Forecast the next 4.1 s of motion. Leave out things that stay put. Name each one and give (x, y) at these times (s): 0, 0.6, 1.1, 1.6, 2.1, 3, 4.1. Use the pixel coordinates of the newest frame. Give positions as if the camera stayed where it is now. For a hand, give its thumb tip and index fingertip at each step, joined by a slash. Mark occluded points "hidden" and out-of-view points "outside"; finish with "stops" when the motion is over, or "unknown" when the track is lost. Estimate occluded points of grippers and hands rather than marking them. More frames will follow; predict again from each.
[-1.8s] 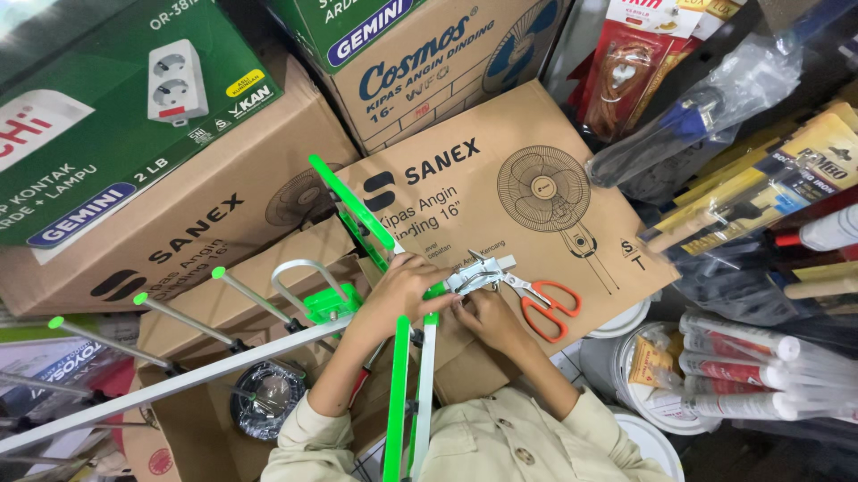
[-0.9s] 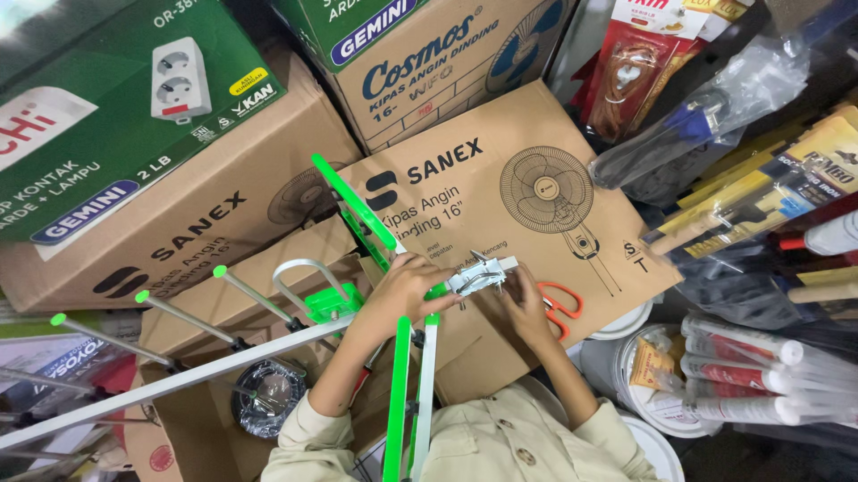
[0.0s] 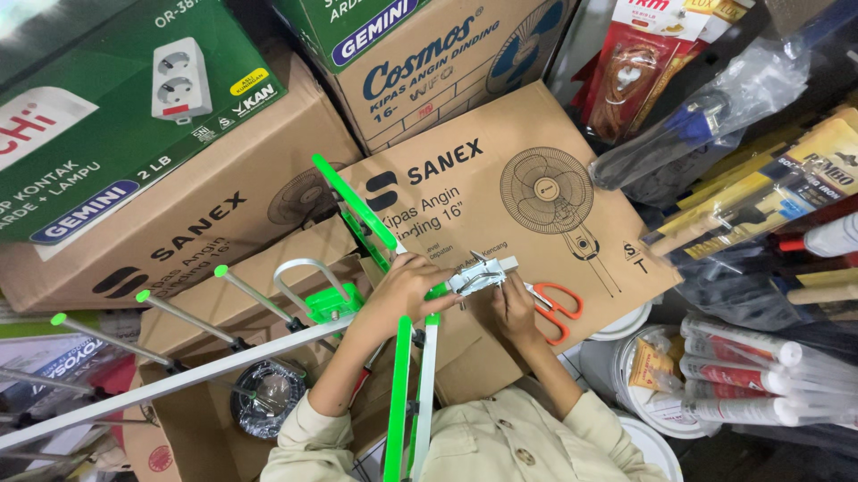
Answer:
left hand: (458, 302)/(456, 273) (458, 302)/(455, 275) (457, 303)/(454, 276) (457, 301)/(453, 272) (460, 304)/(453, 273) (460, 303)/(453, 274) (418, 311)/(439, 268)
right hand: (497, 287)/(496, 272) (490, 288)/(495, 273) (491, 289)/(494, 273) (493, 281)/(495, 254) (500, 284)/(490, 259) (496, 287)/(490, 261) (520, 269)/(529, 229)

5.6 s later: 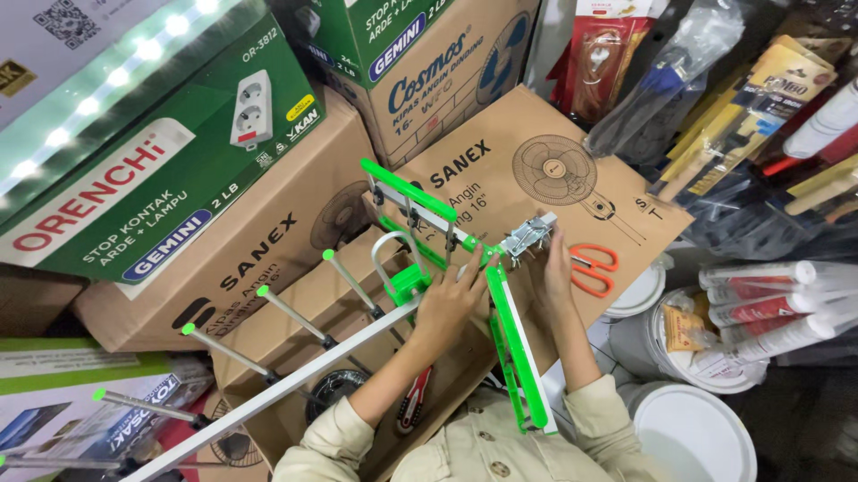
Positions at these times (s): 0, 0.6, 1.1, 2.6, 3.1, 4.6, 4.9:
left hand: (465, 292)/(493, 253) (466, 286)/(493, 250) (462, 285)/(490, 250) (470, 282)/(487, 253) (471, 285)/(490, 266) (404, 365)/(407, 320) (347, 368)/(342, 333)
right hand: (561, 233)/(539, 216) (559, 227)/(531, 221) (554, 223)/(526, 219) (533, 399)/(566, 353) (518, 401)/(537, 366) (536, 392)/(590, 387) (480, 421)/(486, 420)

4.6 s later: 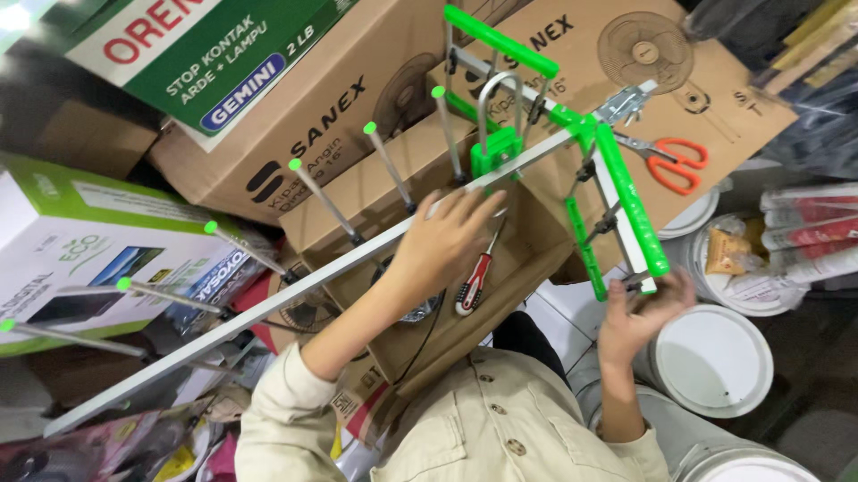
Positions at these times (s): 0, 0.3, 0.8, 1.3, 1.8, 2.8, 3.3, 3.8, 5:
plastic-wrapped black cable coil: (416, 291) (416, 291) (416, 291) (416, 291) (405, 286) (399, 307) (423, 285) (512, 265) (476, 270)
left hand: (482, 244)/(495, 194) (420, 246)/(420, 206) (397, 245)/(416, 205) (398, 238)/(413, 200) (387, 247)/(399, 206) (387, 246)/(395, 205) (396, 243)/(409, 203) (427, 255)/(421, 217) (452, 248)/(467, 239)
right hand: (615, 283)/(679, 278) (553, 307)/(562, 305) (494, 274)/(485, 260) (452, 302)/(423, 277) (442, 305)/(414, 259) (422, 319)/(409, 275) (445, 308)/(440, 261) (555, 280)/(542, 242) (542, 261)/(527, 237)

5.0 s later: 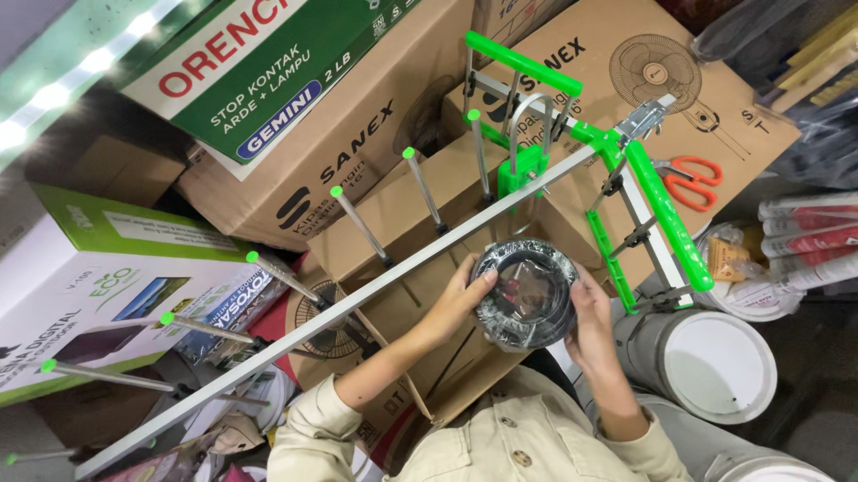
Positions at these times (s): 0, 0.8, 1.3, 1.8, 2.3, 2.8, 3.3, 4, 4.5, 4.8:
green and silver TV antenna: (448, 240) (448, 240) (448, 240) (448, 240) (448, 240) (448, 240) (448, 240) (477, 258) (486, 296) (479, 314)
plastic-wrapped black cable coil: (526, 293) (509, 248) (508, 248) (505, 253) (565, 255) (578, 277) (595, 258) (625, 266) (613, 297) (610, 311)
left hand: (491, 271)/(500, 261) (460, 241)/(504, 254) (449, 238)/(491, 248) (474, 279)/(458, 231) (528, 298)/(547, 296) (550, 320)/(577, 328) (467, 247)/(406, 197) (488, 269)/(458, 228) (489, 311)/(466, 267) (489, 325)/(462, 284)
right hand: (580, 281)/(559, 258) (464, 330)/(459, 317) (519, 306)/(510, 294) (621, 298)/(612, 274) (682, 351)/(678, 317) (661, 302)/(627, 253) (640, 270)/(615, 237) (673, 277)/(655, 237) (653, 311)/(644, 259) (652, 325)/(644, 264)

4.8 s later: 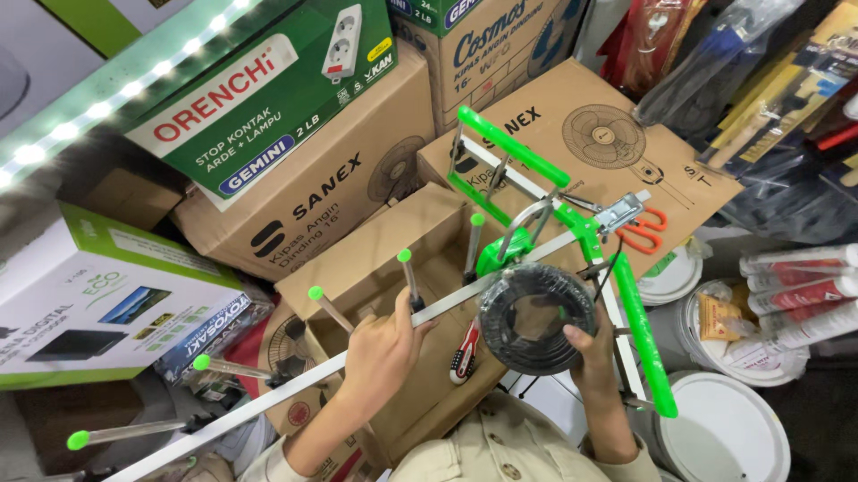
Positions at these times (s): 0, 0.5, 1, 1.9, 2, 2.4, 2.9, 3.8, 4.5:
green and silver TV antenna: (421, 316) (404, 315) (395, 294) (386, 316) (375, 317) (379, 303) (411, 245) (421, 248) (457, 280)
plastic-wrapped black cable coil: (536, 319) (534, 314) (534, 285) (458, 357) (461, 347) (452, 323) (474, 312) (528, 252) (579, 332)
left hand: (430, 326)/(407, 289) (413, 326)/(388, 286) (404, 309)/(377, 266) (392, 320)/(368, 286) (384, 323)/(359, 288) (387, 306)/(370, 275) (410, 257)/(408, 227) (421, 258)/(417, 242) (453, 307)/(458, 277)
right hand: (568, 330)/(569, 281) (567, 331)/(576, 264) (580, 300)/(568, 240) (471, 347)/(465, 311) (460, 345)/(462, 308) (451, 336)/(455, 284) (474, 325)/(486, 272) (560, 262)/(577, 215) (621, 345)/(613, 281)

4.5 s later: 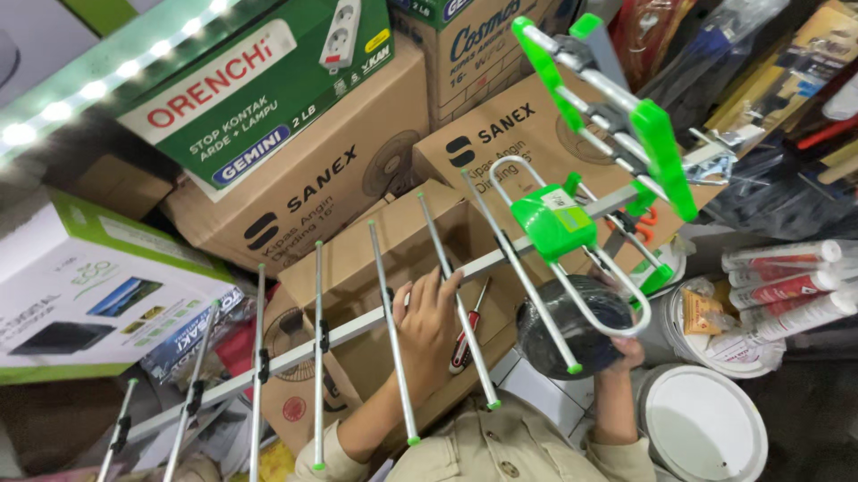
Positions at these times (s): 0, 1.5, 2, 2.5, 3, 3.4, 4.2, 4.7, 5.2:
green and silver TV antenna: (452, 277) (433, 280) (433, 280) (429, 283) (438, 280) (441, 277) (438, 269) stops
plastic-wrapped black cable coil: (572, 327) (569, 277) (491, 294) (463, 326) (447, 238) stops
left hand: (449, 304)/(454, 273) (521, 371)/(497, 297) (446, 459)/(503, 392) (465, 310)/(439, 257) (486, 274)/(471, 274) (488, 255)/(472, 246) (480, 253)/(470, 229) (481, 248)/(468, 230) (478, 242)/(464, 227)
right hand: (613, 338)/(603, 276) (601, 275)/(598, 235) (495, 294)/(504, 258) (461, 307)/(449, 279) (518, 287)/(511, 272) (622, 271)/(586, 265) (582, 265)/(572, 281) (571, 278)/(582, 255) (565, 250)/(567, 240)

